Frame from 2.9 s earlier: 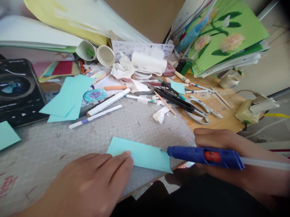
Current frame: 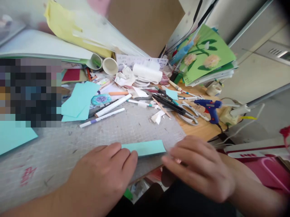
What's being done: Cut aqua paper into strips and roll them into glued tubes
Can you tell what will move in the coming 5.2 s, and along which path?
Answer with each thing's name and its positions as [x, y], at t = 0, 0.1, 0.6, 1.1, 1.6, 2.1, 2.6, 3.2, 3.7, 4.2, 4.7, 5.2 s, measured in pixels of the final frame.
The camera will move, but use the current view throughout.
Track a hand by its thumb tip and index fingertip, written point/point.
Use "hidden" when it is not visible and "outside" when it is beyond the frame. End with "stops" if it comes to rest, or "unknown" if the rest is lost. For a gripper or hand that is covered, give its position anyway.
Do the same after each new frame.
aqua paper strip: [140, 149] [139, 149] [139, 147] [138, 143] [138, 144] [138, 142] [134, 143] [132, 144] [134, 146] [135, 147] [134, 144] [139, 142]
left hand: [125, 158]/[130, 163] [126, 157]/[130, 162] [117, 163]/[130, 162] [128, 151]/[127, 163] [129, 148]/[128, 158] [126, 149]/[131, 153] [136, 166]/[143, 167] [134, 167]/[142, 160] [137, 171]/[141, 163] [134, 164]/[141, 157] [118, 156]/[128, 152] [124, 142]/[129, 146]

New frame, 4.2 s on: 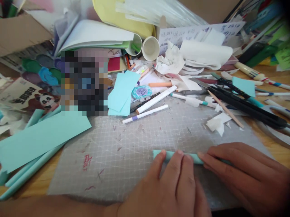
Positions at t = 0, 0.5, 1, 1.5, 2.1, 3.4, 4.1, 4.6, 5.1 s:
aqua paper strip: [182, 157] [184, 157] [193, 157] [191, 156] [187, 158] [163, 157] [161, 156] [161, 155] [176, 153]
left hand: [188, 189]/[195, 179] [164, 168]/[175, 164] [174, 154]/[176, 157] [171, 159]/[176, 156] [160, 165]/[164, 158] [155, 158]/[154, 155] [158, 161]/[161, 159] [158, 155]/[158, 156] [158, 152]/[158, 153]
right hand: [225, 172]/[200, 162] [216, 167]/[199, 158] [223, 164]/[215, 158] [223, 161]/[218, 157] [222, 164]/[216, 158] [172, 159]/[168, 160] [172, 160]/[166, 157] [171, 160]/[167, 154] [207, 160]/[195, 151]

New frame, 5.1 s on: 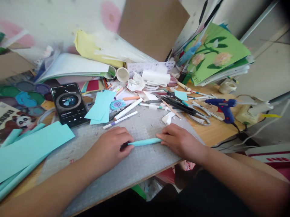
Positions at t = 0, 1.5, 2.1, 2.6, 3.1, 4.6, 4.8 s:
aqua paper strip: [144, 142] [150, 129] [144, 145] [142, 149] [154, 161] [159, 150] [155, 155]
left hand: [132, 144]/[133, 146] [149, 136]/[141, 144] [161, 142]/[153, 147] [156, 139]/[149, 155] [150, 183]/[137, 195] [154, 168]/[146, 167] [152, 179]/[135, 176]
right hand: [162, 141]/[157, 139] [157, 129]/[153, 125] [152, 131]/[150, 130] [150, 137]/[144, 133] [164, 146]/[165, 150] [164, 134]/[167, 142] [164, 135]/[167, 141]

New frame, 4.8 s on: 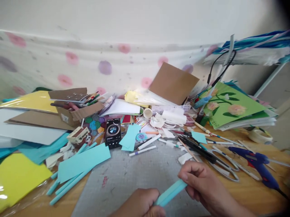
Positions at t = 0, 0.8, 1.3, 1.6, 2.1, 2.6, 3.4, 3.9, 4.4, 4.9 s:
aqua paper strip: [171, 192] [102, 162] [74, 149] stops
aqua paper strip: [84, 162] [84, 162] [84, 162] [84, 162] [80, 157] [138, 181] [162, 185] [169, 187] [166, 182] [165, 184]
right hand: [179, 172]/[183, 181] [179, 171]/[178, 177] [176, 177]/[175, 182] [177, 180]/[176, 182] [173, 184]/[173, 185] [169, 189]/[161, 173] [177, 192]/[173, 191] [183, 193]/[179, 193] [183, 183]/[176, 183] [176, 186]/[174, 187]

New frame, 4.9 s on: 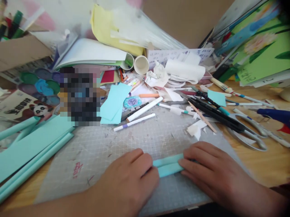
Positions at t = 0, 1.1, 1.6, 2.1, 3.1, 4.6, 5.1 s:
blue hot glue gun: [279, 118] [279, 118] [279, 118] outside [197, 170] [206, 174] [216, 177]
aqua paper strip: [167, 166] [166, 165] [172, 176] [181, 192] [169, 181] [172, 182] [173, 181]
left hand: [152, 176]/[152, 182] [152, 173]/[159, 170] unknown
right hand: [185, 171]/[179, 168] [183, 167]/[184, 171] outside outside [180, 176]/[191, 181] [193, 178]/[206, 188] [202, 181]/[216, 192]

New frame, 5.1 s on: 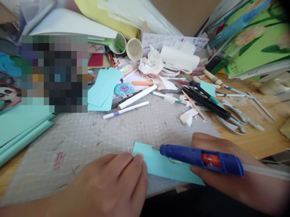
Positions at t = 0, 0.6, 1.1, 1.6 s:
blue hot glue gun: [205, 159] [213, 161] [221, 163] [226, 169]
right hand: [192, 164]/[204, 172] [201, 166]/[213, 176] [204, 167]/[217, 178] [215, 177]/[218, 182]

